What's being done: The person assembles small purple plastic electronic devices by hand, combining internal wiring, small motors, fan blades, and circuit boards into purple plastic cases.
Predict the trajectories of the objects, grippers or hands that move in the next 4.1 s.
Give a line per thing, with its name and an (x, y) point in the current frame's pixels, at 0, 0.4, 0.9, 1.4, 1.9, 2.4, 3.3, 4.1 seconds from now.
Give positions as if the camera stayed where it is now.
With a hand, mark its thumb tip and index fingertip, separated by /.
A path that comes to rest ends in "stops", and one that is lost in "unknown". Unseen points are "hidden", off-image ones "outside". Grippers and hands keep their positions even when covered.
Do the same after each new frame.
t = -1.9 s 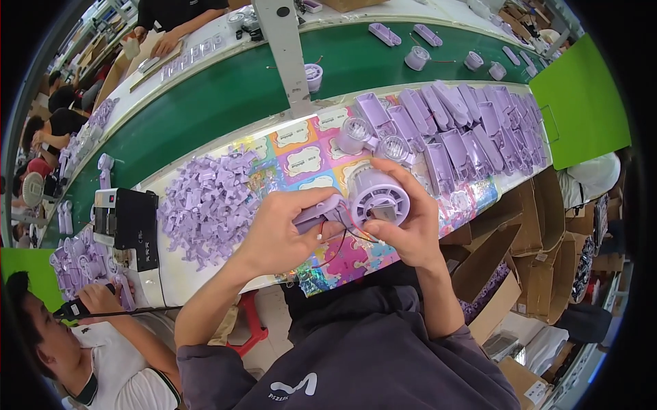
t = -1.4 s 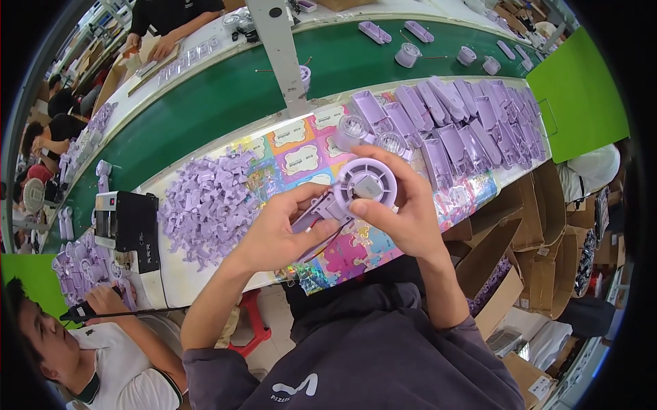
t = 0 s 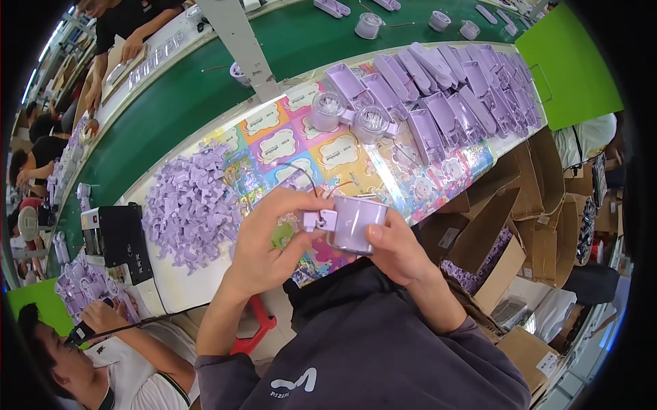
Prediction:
purple fan head with wires: (356, 224) (370, 254) (378, 274) (379, 257) (485, 209) (522, 197) hidden hidden
left hand: (310, 229)/(317, 205) (329, 261)/(339, 230) (345, 295)/(342, 256) (343, 270)/(339, 226) (425, 199)/(433, 183) (416, 193)/(418, 174) (427, 213)/(429, 192) (443, 200)/(442, 183)
right hand: (365, 225)/(338, 203) (382, 276)/(342, 220) (419, 283)/(338, 255) (428, 223)/(332, 242) (496, 213)/(478, 198) (526, 198)/(520, 195) (558, 111)/(554, 106) (538, 163)/(537, 160)

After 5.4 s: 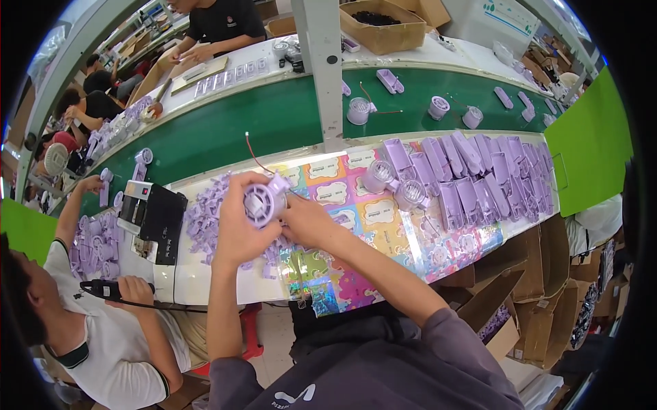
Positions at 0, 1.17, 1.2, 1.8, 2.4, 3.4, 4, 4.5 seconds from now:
purple handle shell: (324, 230) (324, 230) (324, 230) (324, 230) (324, 230) (339, 249) (336, 249) (269, 193)
purple fan head with wires: (263, 203) (344, 266) (345, 268) (355, 270) (361, 257) (388, 241) (383, 239) (306, 171)
left hand: (273, 215)/(261, 178) (341, 279)/(348, 256) (343, 279)/(349, 257) (358, 262)/(359, 258) (339, 251)/(339, 235) (342, 270)/(345, 237) (349, 260)/(347, 239) (284, 197)/(282, 186)
right hand: (285, 228)/(280, 215) (363, 269)/(353, 248) (365, 268)/(354, 248) (368, 272)/(368, 254) (349, 282)/(365, 243) (379, 257)/(373, 217) (371, 256)/(364, 214) (339, 239)/(348, 196)

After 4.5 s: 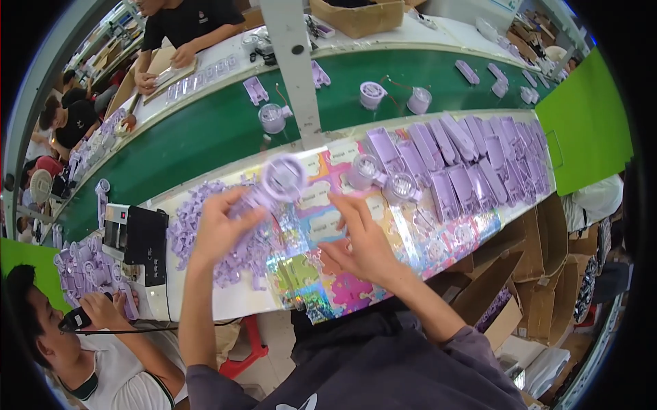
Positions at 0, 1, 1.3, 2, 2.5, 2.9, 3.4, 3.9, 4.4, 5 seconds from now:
purple handle shell: (246, 206) (169, 162) stops
purple fan head with wires: (283, 177) (185, 141) (168, 135) stops
purple handle shell: (256, 91) (280, 87) (285, 86) (314, 196) (319, 201) stops
purple handle shell: (320, 75) (320, 75) (300, 72) (331, 193) (345, 197) stops
purple fan head with wires: (272, 118) (272, 118) (272, 118) (272, 118) (242, 133) (228, 209) (262, 283) (333, 288) (337, 288) (337, 283)
left hand: (263, 207)/(261, 195) (271, 86)/(261, 96) (293, 78)/(281, 74) (316, 187)/(302, 182) (243, 139)/(231, 119) (199, 194)/(213, 174) (268, 281)/(263, 245) (339, 295)/(329, 258) (338, 276)/(336, 265) (325, 265)/(328, 263)
right hand: (327, 246)/(332, 200) (331, 259)/(332, 244) (330, 256)/(331, 242) (335, 249)/(333, 238) (333, 248)/(332, 238) (305, 257)/(293, 244) (319, 255)/(315, 237) (346, 270)/(339, 249) (349, 278)/(345, 258) (345, 276)/(345, 257)

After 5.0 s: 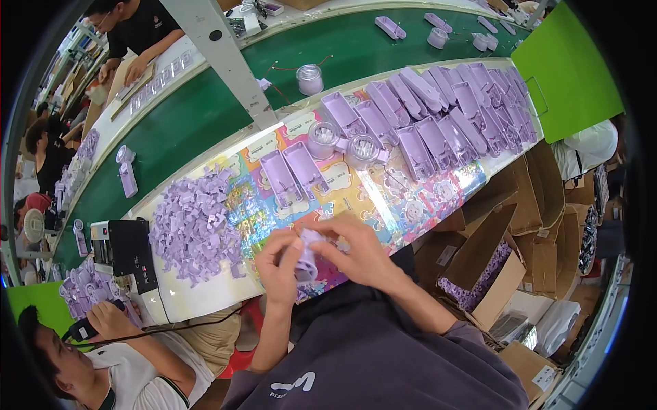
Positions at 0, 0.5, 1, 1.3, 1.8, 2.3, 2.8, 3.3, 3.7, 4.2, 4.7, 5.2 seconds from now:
purple handle shell: (280, 178) (278, 179) (279, 229) (277, 234) (282, 243) (272, 237) (184, 195) (167, 154) (140, 169) stops
purple fan head with wires: (305, 259) (333, 226) (339, 228) (331, 229) (320, 232) (308, 230) (200, 163) (156, 124) (135, 141) stops
purple fan head with wires: (264, 85) (264, 85) (264, 85) (264, 85) (264, 85) (264, 85) (264, 85) (264, 85) (194, 118) (172, 182) (229, 266) (262, 260)
small purple hinge clip: hidden hidden hidden hidden hidden hidden hidden hidden (254, 223) (264, 220) (259, 208) (279, 232)
left hand: (295, 243)/(298, 240) (266, 197)/(267, 177) (288, 242)/(271, 231) (287, 249)/(280, 206) (300, 258)/(291, 219) (292, 242)/(287, 219) (217, 187)/(216, 175) (164, 143)/(157, 143) (214, 129)/(207, 106) (209, 182)/(196, 152) (256, 264)/(231, 240) (276, 260)/(258, 243)
right hand: (316, 251)/(313, 232) (325, 250)/(338, 204) (342, 243)/(340, 203) (343, 237)/(320, 202) (339, 244)/(311, 209) (333, 241)/(298, 208) (293, 236)/(278, 195) (246, 259)/(230, 245) (256, 231)/(254, 217) (259, 228)/(262, 214) (264, 217)/(260, 201) (281, 242)/(273, 214)

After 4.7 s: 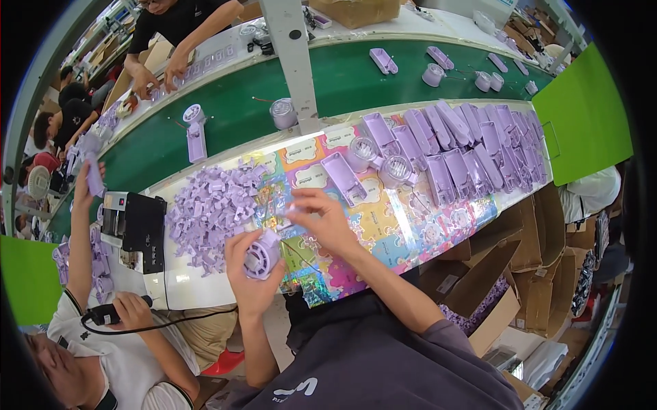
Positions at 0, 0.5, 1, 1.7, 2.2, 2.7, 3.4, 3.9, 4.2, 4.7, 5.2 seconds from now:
purple fan head with wires: (261, 257) (293, 257) (320, 254) (373, 221) (434, 231) (444, 214) (413, 218) (392, 228) (328, 183) (266, 72) (234, 91)
purple fan head with wires: (282, 113) (282, 113) (282, 113) (282, 113) (282, 113) (282, 113) (282, 113) (282, 113) (282, 113) (282, 113) (210, 115)
purple handle shell: (379, 132) (379, 132) (379, 132) (379, 132) (377, 135) (381, 116) (367, 210) (344, 223) (270, 194) (264, 103) (239, 120)
small purple hinge clip: (288, 209) (308, 234) (332, 242) (370, 202) (441, 218) (424, 202) (377, 215) (356, 225) hidden hidden hidden
left hand: (278, 263)/(259, 234) (300, 261)/(289, 241) (325, 251)/(321, 238) (352, 207)/(354, 197) (350, 132)/(381, 123) (358, 134)/(367, 106) (362, 233)/(376, 195) (346, 238)/(348, 209) (280, 217)/(283, 191) (258, 100)/(255, 106) (215, 142)/(201, 124)
right hand: (292, 218)/(290, 203) (309, 244)/(305, 216) (334, 250)/(336, 225) (363, 246)/(373, 212) (407, 238)/(429, 213) (421, 228)/(452, 192) (403, 235)/(402, 196) (391, 233)/(377, 206) (364, 235)/(370, 198) (352, 239)/(352, 232) (346, 238)/(345, 231)

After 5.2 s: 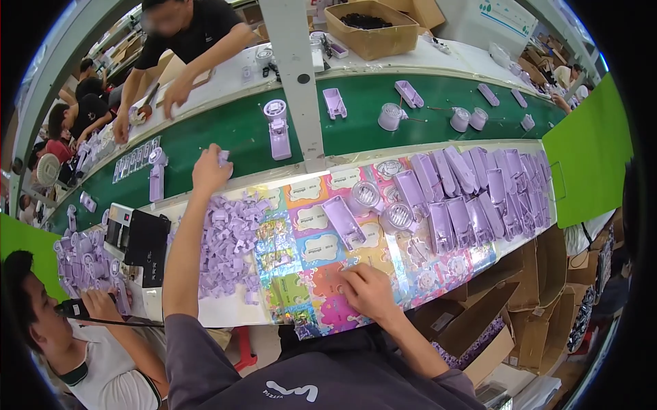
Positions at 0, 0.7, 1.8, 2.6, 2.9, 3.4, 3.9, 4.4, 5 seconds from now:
purple handle shell: (343, 222) (343, 222) (343, 222) (343, 222) (343, 222) (343, 222) (348, 227) (349, 237) (338, 263)
purple fan head with wires: (218, 160) (246, 305) (287, 294) (324, 313) (326, 316) (369, 287) (381, 281) (388, 273) (381, 271)
small purple hinge clip: hidden hidden (306, 273) (334, 287) (337, 291) (373, 267) (359, 269) (367, 262) (352, 267)
left hand: (226, 166)/(214, 147) (225, 278)/(247, 265) (280, 278)/(296, 268) (325, 290)/(326, 290) (323, 292)/(324, 293) (343, 264)/(352, 249) (334, 246)/(349, 225) (331, 247)/(348, 220) (337, 281)/(343, 248)
right hand: (344, 279)/(344, 273) (285, 204)/(277, 193) (320, 273)/(306, 270) (337, 295)/(333, 279) (337, 300)/(333, 285) (344, 301)/(372, 267) (367, 287)/(380, 260) (375, 279)/(396, 249) (379, 281)/(374, 249)

